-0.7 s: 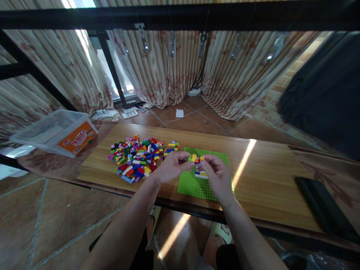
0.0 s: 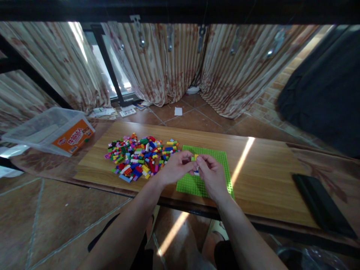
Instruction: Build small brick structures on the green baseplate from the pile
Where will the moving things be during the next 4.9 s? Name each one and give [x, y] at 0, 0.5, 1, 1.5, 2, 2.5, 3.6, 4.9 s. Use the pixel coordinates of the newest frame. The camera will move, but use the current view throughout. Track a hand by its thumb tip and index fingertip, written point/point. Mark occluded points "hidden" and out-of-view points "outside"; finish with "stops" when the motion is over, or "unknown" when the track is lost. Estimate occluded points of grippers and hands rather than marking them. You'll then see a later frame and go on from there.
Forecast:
narrow yellow brick: [196, 157] [197, 159] [194, 161] [194, 163] [195, 164] hidden [198, 157] [194, 156]
narrow yellow brick: hidden hidden hidden hidden hidden hidden [194, 163] [197, 171]
left hand: [204, 164]/[197, 165] [200, 163]/[197, 163] [194, 150]/[193, 162] [195, 154]/[194, 161] [197, 154]/[195, 162] [196, 156]/[197, 165] stops

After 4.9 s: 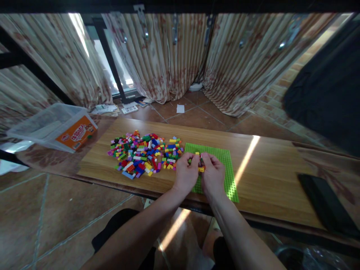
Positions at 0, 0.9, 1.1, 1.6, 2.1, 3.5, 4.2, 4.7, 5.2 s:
narrow yellow brick: [197, 154] [184, 143] [184, 142] [168, 135] [131, 130] [187, 156] [211, 163] [219, 160] [212, 164]
narrow yellow brick: [201, 170] hidden hidden hidden [137, 143] [174, 167] [197, 170] [191, 161] [193, 159]
left hand: [198, 155]/[198, 162] [185, 146]/[186, 151] [184, 145]/[185, 149] [171, 136]/[170, 144] [134, 125]/[135, 137] [191, 154]/[185, 161] [216, 159]/[209, 166] [197, 148]/[200, 155] [197, 151]/[199, 155]
right hand: [203, 154]/[202, 158] [189, 160]/[189, 163] [188, 161]/[187, 165] [187, 160]/[187, 165] [178, 145]/[175, 148] [187, 162]/[187, 151] [216, 165]/[213, 158] [223, 161]/[222, 162] [214, 164]/[215, 168]

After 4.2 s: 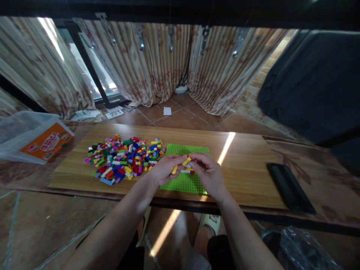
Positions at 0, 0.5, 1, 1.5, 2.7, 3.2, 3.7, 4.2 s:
narrow yellow brick: [187, 161] [197, 158] [191, 162] stops
narrow yellow brick: [174, 170] [170, 162] [172, 159] [173, 163] [176, 165] stops
left hand: [191, 157]/[186, 165] [176, 148]/[178, 155] [175, 151]/[177, 155] [176, 155]/[174, 158] [178, 157]/[178, 161] stops
right hand: [192, 163]/[189, 157] [200, 158]/[201, 160] [193, 162]/[194, 166] [191, 167]/[191, 166] [191, 168]/[190, 161] [190, 167]/[190, 160] [193, 163]/[192, 162] [192, 162]/[191, 164]

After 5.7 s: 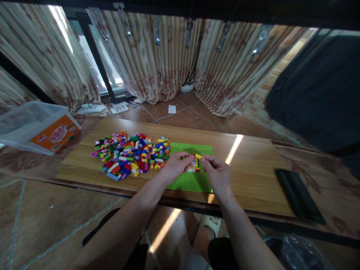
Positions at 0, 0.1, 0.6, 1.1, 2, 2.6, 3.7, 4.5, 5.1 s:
lime green brick: hidden hidden hidden hidden hidden hidden [196, 160] [196, 168] [197, 169]
left hand: [195, 157]/[193, 163] [198, 158]/[195, 164] [198, 164]/[197, 169] [185, 155]/[184, 163] [185, 157]/[184, 164] [186, 159]/[185, 164] [193, 161]/[194, 159] [191, 166]/[184, 152] [192, 165]/[185, 153]
right hand: [202, 158]/[201, 157] [198, 160]/[197, 159] [194, 168]/[194, 157] [201, 166]/[201, 159] [201, 161]/[199, 162] [198, 161]/[199, 163] [196, 164]/[196, 161] [199, 170]/[198, 166] [200, 171]/[200, 167]

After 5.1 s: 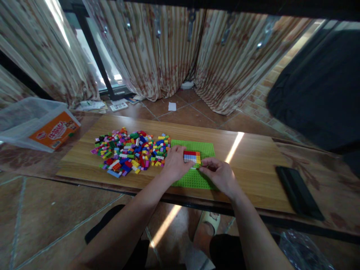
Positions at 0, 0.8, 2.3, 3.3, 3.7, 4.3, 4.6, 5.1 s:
wide yellow brick: hidden hidden hidden hidden hidden [136, 164] [136, 165] [153, 158]
left hand: [192, 162]/[186, 150] [194, 163]/[187, 151] [192, 161]/[187, 150] [168, 140]/[173, 139] [111, 139]/[114, 143] [119, 140]/[121, 146] [125, 140]/[127, 144] [148, 147]/[151, 148]
right hand: [201, 168]/[201, 164] [201, 169]/[200, 166] [199, 162]/[203, 166] [149, 180]/[150, 183] [133, 176]/[131, 177] [137, 167]/[136, 163] [139, 168]/[137, 166] [157, 159]/[155, 159]

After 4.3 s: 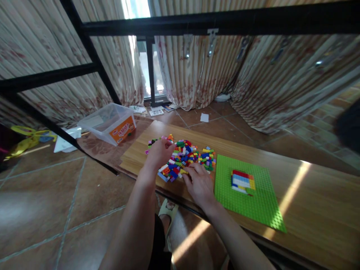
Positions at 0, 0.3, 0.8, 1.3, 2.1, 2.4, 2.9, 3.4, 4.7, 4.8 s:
wide yellow brick: [183, 171] [183, 172] [208, 170] [244, 186] stops
left hand: [174, 146]/[173, 151] [179, 146]/[178, 150] [204, 158]/[204, 159] [238, 182]/[239, 185] [236, 182]/[234, 184] [235, 182]/[232, 184] [236, 182]/[231, 183] [236, 178]/[233, 184] [198, 154]/[198, 160] [199, 155]/[198, 160]
right hand: [184, 174]/[183, 170] [185, 175]/[183, 172] [211, 172]/[208, 172] [245, 191]/[243, 184] [247, 189]/[244, 186] [257, 187]/[254, 185] [247, 183]/[252, 185] [248, 183]/[252, 184] [210, 177]/[210, 176] [213, 176]/[210, 176]

